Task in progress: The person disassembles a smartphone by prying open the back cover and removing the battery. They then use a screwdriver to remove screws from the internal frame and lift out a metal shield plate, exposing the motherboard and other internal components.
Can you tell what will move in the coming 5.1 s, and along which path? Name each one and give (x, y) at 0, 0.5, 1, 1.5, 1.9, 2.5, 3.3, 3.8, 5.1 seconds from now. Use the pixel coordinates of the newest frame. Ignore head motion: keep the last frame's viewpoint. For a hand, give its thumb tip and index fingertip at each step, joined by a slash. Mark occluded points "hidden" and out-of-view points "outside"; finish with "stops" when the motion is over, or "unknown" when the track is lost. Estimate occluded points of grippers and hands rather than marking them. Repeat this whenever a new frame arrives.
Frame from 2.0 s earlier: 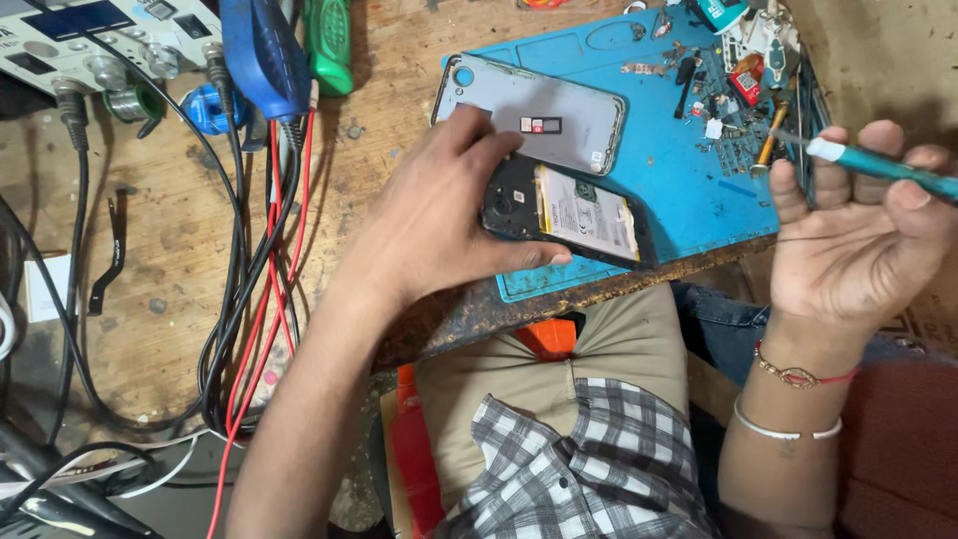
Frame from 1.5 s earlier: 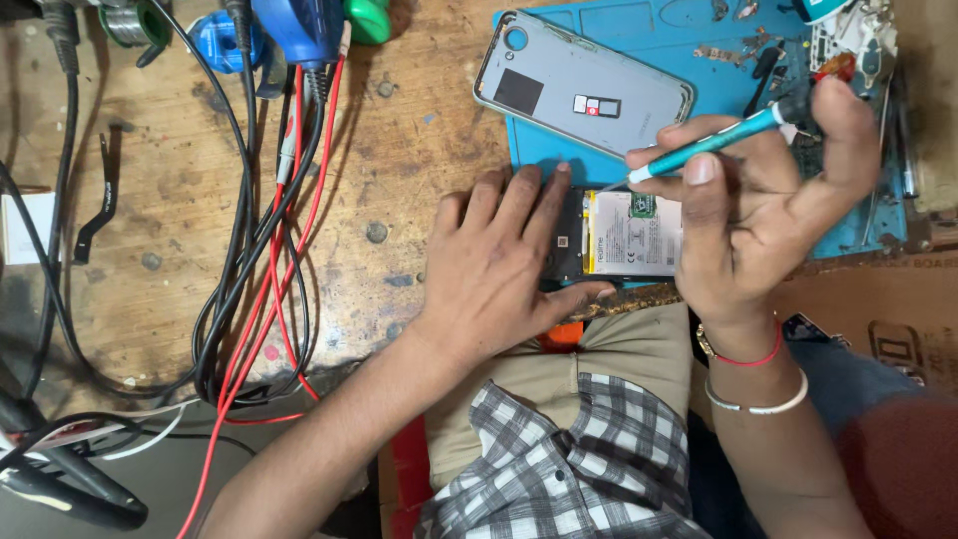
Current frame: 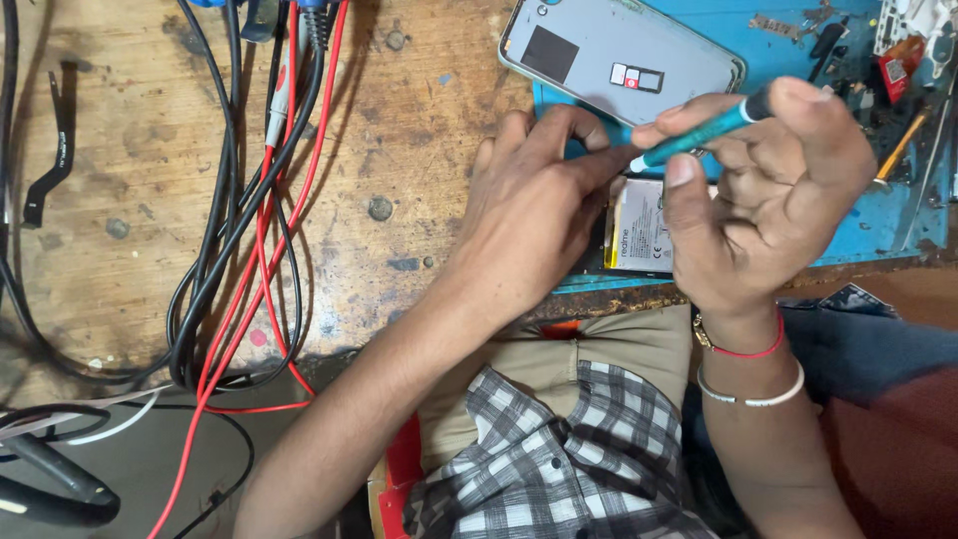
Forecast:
teal precision screwdriver: (693, 136) (705, 134) (701, 121) (722, 134) (695, 161) (680, 164) (689, 149) (696, 146) (717, 230)
left hand: (606, 196)/(633, 150) (640, 195)/(633, 148) (611, 183)/(639, 114) (580, 181)/(605, 147) (580, 174)/(606, 149) (620, 212)/(592, 176) (618, 213)/(581, 171) (623, 232)/(607, 128) (583, 81)/(586, 30)
right hand: (642, 173)/(770, 121) (664, 166)/(827, 91) (663, 150)/(804, 76) (690, 161)/(855, 110) (648, 196)/(766, 126) (674, 186)/(767, 118) (654, 185)/(766, 114) (669, 172)/(796, 119) (697, 241)/(831, 226)

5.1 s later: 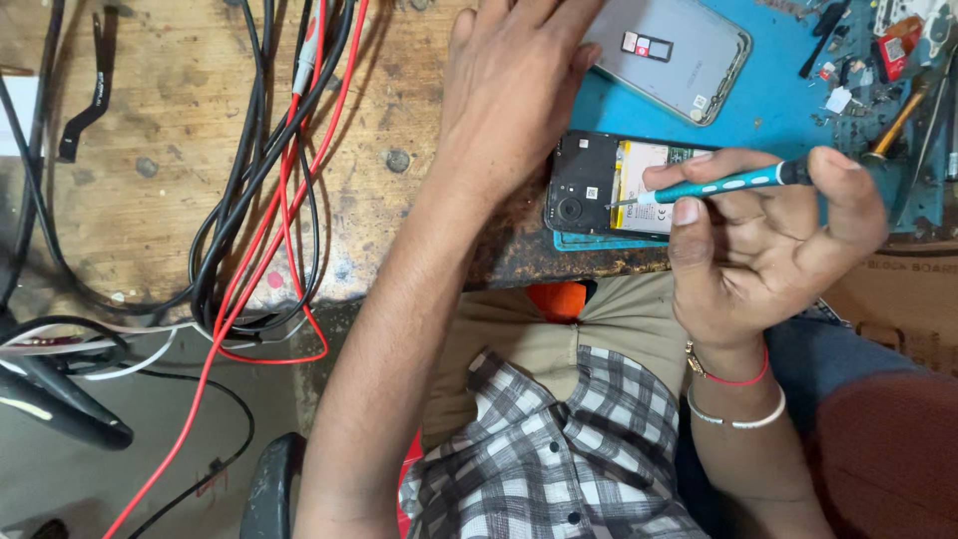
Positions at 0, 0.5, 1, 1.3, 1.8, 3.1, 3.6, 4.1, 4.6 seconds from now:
teal precision screwdriver: (716, 186) (680, 184) (686, 186) (672, 174) (651, 164) (574, 184) (601, 197) (623, 174) (610, 182)
left hand: (592, 52)/(598, 1) (584, 128)/(579, 86) (603, 300)/(588, 294) (600, 297)/(586, 292) (597, 291)/(583, 286) (599, 279)/(581, 272) (561, 238)/(517, 51) (571, 257)/(506, 160) (519, 323)/(502, 327)
right hand: (695, 202)/(823, 170) (659, 200)/(758, 161) (715, 163)/(740, 119) (694, 162)/(683, 107) (665, 160)/(769, 70) (566, 199)/(617, 142) (585, 215)/(657, 151) (607, 202)/(709, 133) (580, 209)/(668, 149)

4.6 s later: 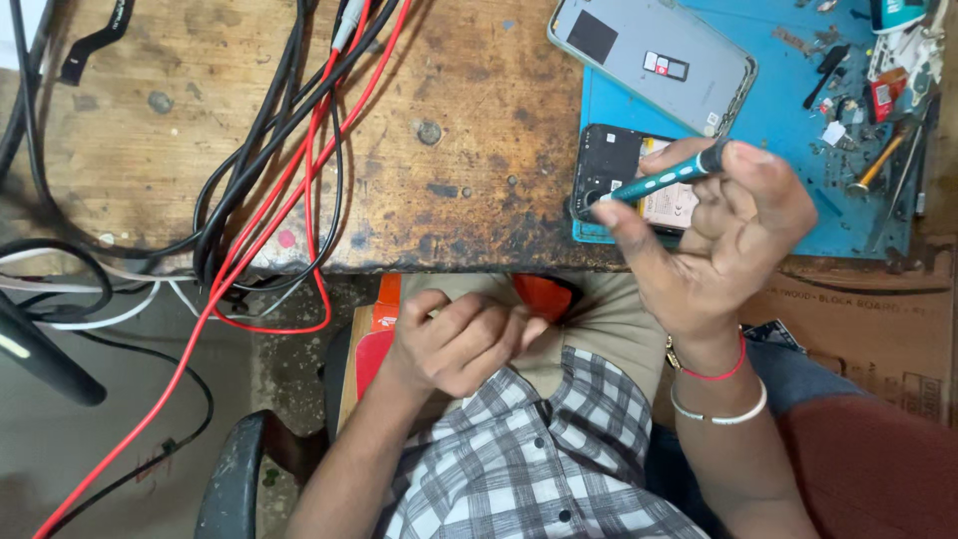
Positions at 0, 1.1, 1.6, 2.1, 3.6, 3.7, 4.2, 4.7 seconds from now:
teal precision screwdriver: (663, 177) (672, 156) (668, 138) (663, 131) (668, 174) (654, 191) (671, 188) (645, 177)
left hand: (530, 313)/(513, 315) (556, 245)/(526, 244) (554, 240)/(524, 239) (552, 241)/(524, 241) (549, 258)/(528, 254) (550, 259)/(527, 253) (553, 255)/(534, 253) (554, 251)/(532, 249)
right hand: (620, 203)/(735, 146) (631, 187)/(756, 112) (626, 164)/(752, 112) (630, 162)/(745, 96) (674, 176)/(752, 156) (684, 184)/(741, 188) (686, 221)/(711, 176) (655, 177)/(740, 157)

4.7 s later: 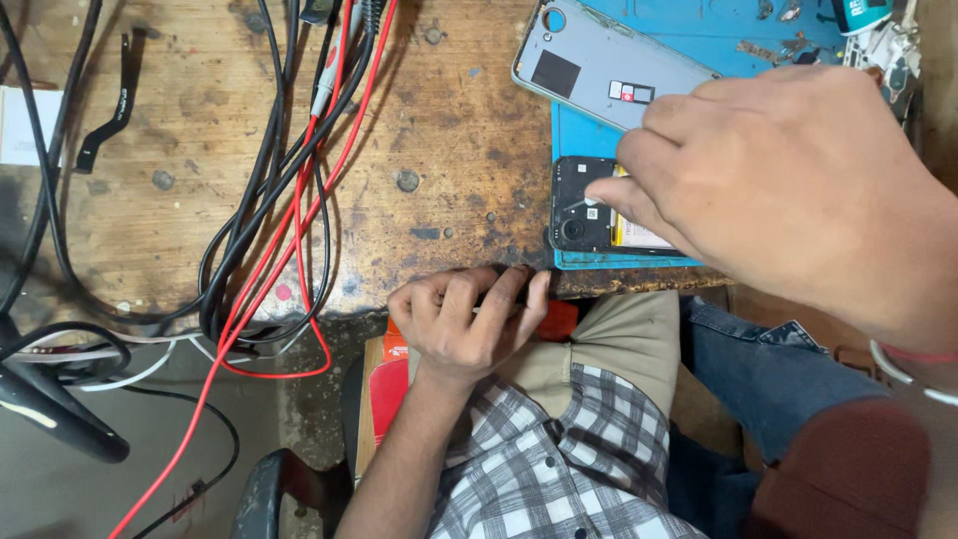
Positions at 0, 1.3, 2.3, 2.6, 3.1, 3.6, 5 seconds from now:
teal precision screwdriver: (599, 198) (619, 150) (626, 125) (612, 125) (606, 128) (600, 130) (624, 124)
left hand: (538, 271)/(516, 272) (537, 267)/(515, 265) (536, 267)/(516, 267) (534, 266)/(514, 266) (535, 265)/(515, 265) (536, 267)/(515, 263) (570, 183)/(563, 142)
right hand: (607, 196)/(680, 170) (597, 182)/(670, 95) (609, 148)/(687, 80) (600, 152)/(658, 72) (589, 155)/(651, 83) (571, 158)/(644, 68) (609, 139)/(694, 62)

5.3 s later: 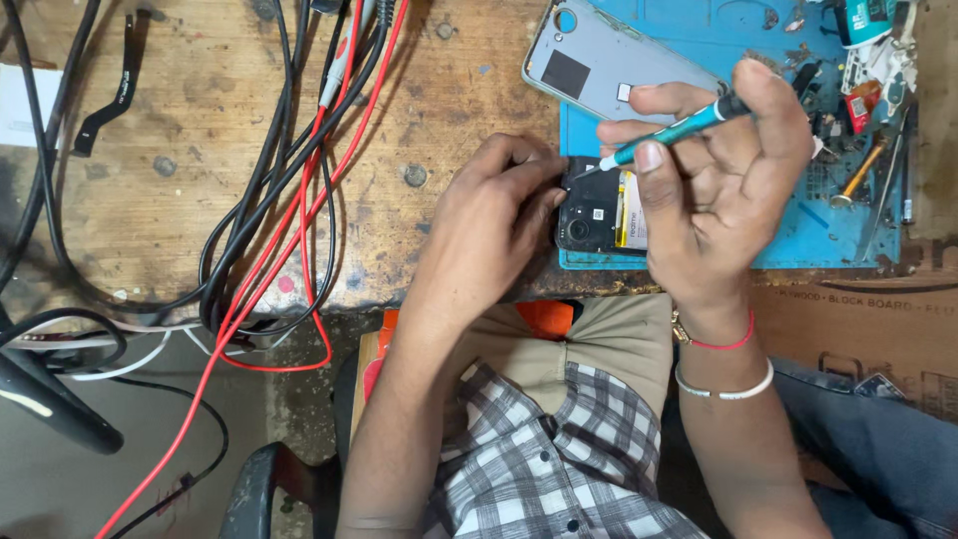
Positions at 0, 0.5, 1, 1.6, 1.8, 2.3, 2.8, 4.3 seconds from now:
teal precision screwdriver: (668, 133) (830, 128) (671, 199) (603, 215) (625, 208) (752, 97) (645, 222) (779, 143)
left hand: (562, 197)/(566, 159) (601, 126)/(607, 112) (546, 198)/(536, 165) (550, 231)/(546, 202) (569, 218)/(561, 203) (567, 207)/(559, 193) (556, 197)/(561, 165) (549, 258)/(542, 252)
right hand: (655, 147)/(767, 80) (793, 139)/(955, 83) (636, 215)/(671, 121) (619, 226)/(595, 120) (615, 237)/(617, 116) (726, 86)/(780, 3) (606, 228)/(638, 143) (743, 120)/(822, 52)

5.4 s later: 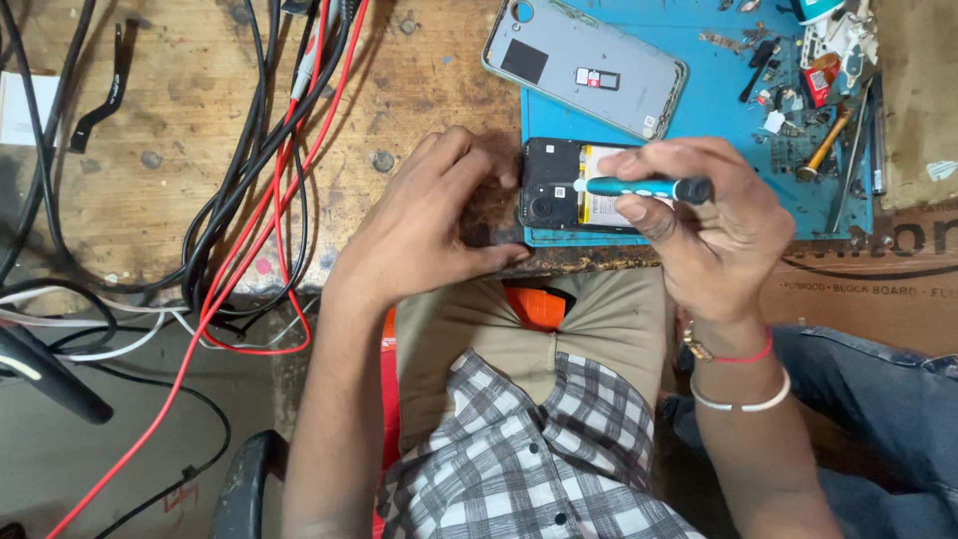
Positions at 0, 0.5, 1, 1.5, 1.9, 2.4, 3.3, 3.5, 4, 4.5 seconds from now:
black smartphone with exposed battery: (605, 189) (605, 189) (605, 189) (605, 189) (605, 189) (605, 189) (605, 189) (653, 200) (736, 137) (687, 146)
teal precision screwdriver: (635, 187) (584, 189) (582, 194) (557, 200) (561, 188) (597, 170) (791, 126) stops
left hand: (518, 258)/(503, 181) (515, 256)/(501, 184) (515, 258)/(497, 188) (514, 257)/(496, 188) (513, 257)/(498, 190) (524, 250)/(513, 207) (530, 247)/(541, 91) (565, 202)/(542, 72) (532, 134)/(553, 114) (561, 132)/(573, 116)
right hand: (623, 199)/(664, 137) (590, 204)/(652, 156) (589, 208)/(645, 169) (548, 226)/(609, 180) (549, 216)/(611, 144) (592, 196)/(675, 116) (649, 259)/(695, 150) (665, 248)/(700, 164) (745, 170)/(779, 131) (713, 168)/(716, 137)

